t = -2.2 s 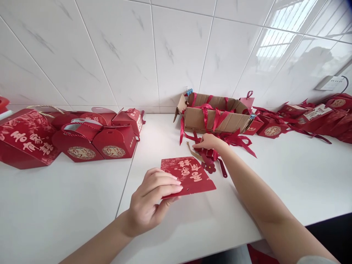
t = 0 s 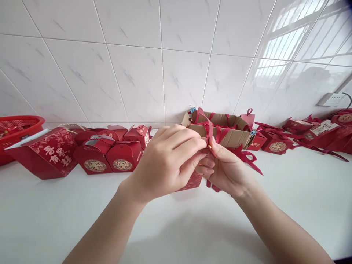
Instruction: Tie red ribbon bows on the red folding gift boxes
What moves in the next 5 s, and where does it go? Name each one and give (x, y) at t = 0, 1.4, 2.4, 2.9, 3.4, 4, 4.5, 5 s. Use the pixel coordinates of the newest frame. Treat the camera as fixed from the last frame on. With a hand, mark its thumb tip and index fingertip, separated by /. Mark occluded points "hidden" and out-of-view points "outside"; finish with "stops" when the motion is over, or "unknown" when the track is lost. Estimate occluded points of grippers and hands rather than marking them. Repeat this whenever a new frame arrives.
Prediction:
red gift box with gold characters: (190, 182) (188, 175) (185, 173) (185, 173) (184, 175) (185, 176) (184, 176) (189, 177)
red handle strap: (208, 126) (219, 174) (193, 155) (189, 156) (185, 157) (183, 159) (183, 157) (189, 155)
left hand: (198, 150)/(204, 153) (198, 154)/(201, 161) (179, 166)/(175, 164) (175, 161)/(181, 155) (178, 161)/(179, 165) (176, 164)/(180, 167) (174, 162)/(172, 166) (186, 160)/(182, 154)
right hand: (208, 140)/(211, 154) (208, 169)/(213, 162) (203, 175)/(200, 175) (199, 172)/(198, 173) (193, 173)/(192, 171) (189, 164)/(189, 164) (186, 160)/(190, 157) (188, 156)/(193, 157)

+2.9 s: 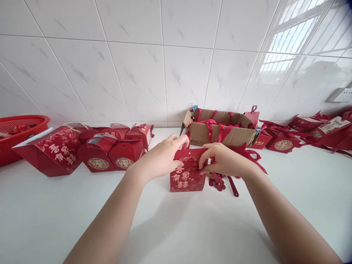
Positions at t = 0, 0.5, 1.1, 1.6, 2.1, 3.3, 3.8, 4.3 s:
red gift box with gold characters: (188, 171) (186, 173) (187, 175) (186, 174) (192, 175) (183, 178) (181, 176) (187, 179)
red handle strap: (191, 154) (187, 155) (185, 157) (185, 155) (191, 153) (177, 145) (191, 167) (189, 165)
left hand: (177, 159)/(183, 153) (179, 159)/(181, 163) (178, 162)/(181, 165) (176, 160)/(173, 165) (188, 158)/(184, 152) (166, 133)/(175, 119) (180, 161)/(201, 165) (188, 165)/(202, 165)
right hand: (201, 170)/(200, 171) (195, 171)/(194, 170) (191, 162)/(191, 163) (188, 158)/(192, 155) (190, 154)/(195, 155) (192, 168)/(196, 165) (207, 169)/(201, 173) (209, 174)/(201, 177)

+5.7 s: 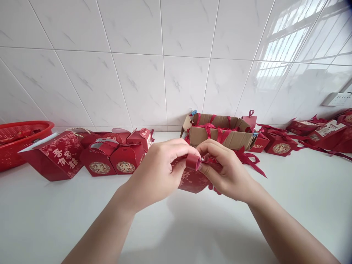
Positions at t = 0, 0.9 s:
red handle strap: (193, 161) (193, 151)
left hand: (184, 159)/(200, 164) (187, 153)/(199, 155)
right hand: (199, 165)/(195, 164) (200, 153)/(199, 152)

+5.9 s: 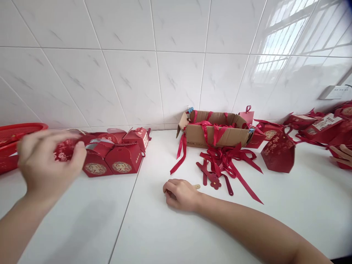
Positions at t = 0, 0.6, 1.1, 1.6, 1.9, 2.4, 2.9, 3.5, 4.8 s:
red gift box with gold characters: (64, 152) (56, 161) (111, 156) (177, 151) (190, 155) (182, 158) (181, 160) (181, 160) (179, 165)
tan handle strap: (196, 187) (197, 188) (197, 188) (198, 132) (204, 131) (197, 135) (196, 131) (181, 143) (180, 144)
right hand: (171, 196)/(166, 196) (170, 196)/(166, 197) (171, 197)/(165, 197) (203, 129)/(202, 129) (204, 132)/(203, 132) (198, 134)/(197, 133) (195, 130)/(195, 131) (191, 138)/(185, 140) (186, 150)/(182, 153)

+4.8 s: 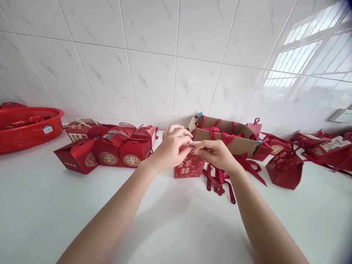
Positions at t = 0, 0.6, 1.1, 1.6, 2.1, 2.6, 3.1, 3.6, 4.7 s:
tan handle strap: (193, 145) (197, 145) (203, 148) (210, 157) (200, 152) (196, 150) (188, 149) (187, 148) (177, 153)
left hand: (190, 147)/(194, 150) (194, 143)/(194, 146) (193, 143)/(192, 136) (188, 153)/(185, 147) (187, 152)/(189, 147) (188, 150)/(188, 152) (188, 150)/(189, 151) (188, 155)/(188, 152) (166, 166)/(171, 153)
right hand: (197, 151)/(193, 154) (201, 149)/(201, 148) (204, 145)/(206, 145) (204, 153)/(202, 155) (199, 152)/(195, 154) (197, 153)/(194, 156) (196, 152)/(191, 154) (191, 149)/(194, 149) (192, 149)/(196, 149)

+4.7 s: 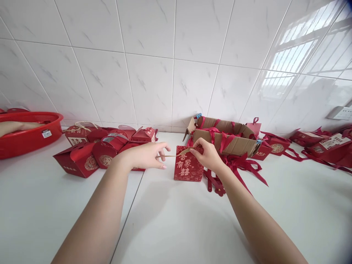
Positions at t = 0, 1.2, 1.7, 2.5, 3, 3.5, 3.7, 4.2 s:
red gift box with gold characters: (189, 164) (180, 169) (183, 167) (186, 166) (193, 160) (193, 162) (194, 165) (198, 164)
tan handle strap: (177, 154) (173, 145) (178, 148) (183, 147) (186, 151) (187, 148) (189, 143) (190, 139)
left hand: (166, 168)/(170, 154) (177, 135)/(178, 133) (182, 149)/(187, 147) (184, 150)/(187, 154) (192, 151)/(193, 151) (192, 150)/(193, 151) (193, 151)/(194, 152) (192, 146)/(197, 140)
right hand: (192, 150)/(196, 150) (189, 156)/(190, 160) (193, 155)/(192, 159) (194, 153)/(195, 156) (194, 153)/(195, 146) (198, 154)/(203, 159) (198, 154)/(205, 160) (202, 146)/(210, 154)

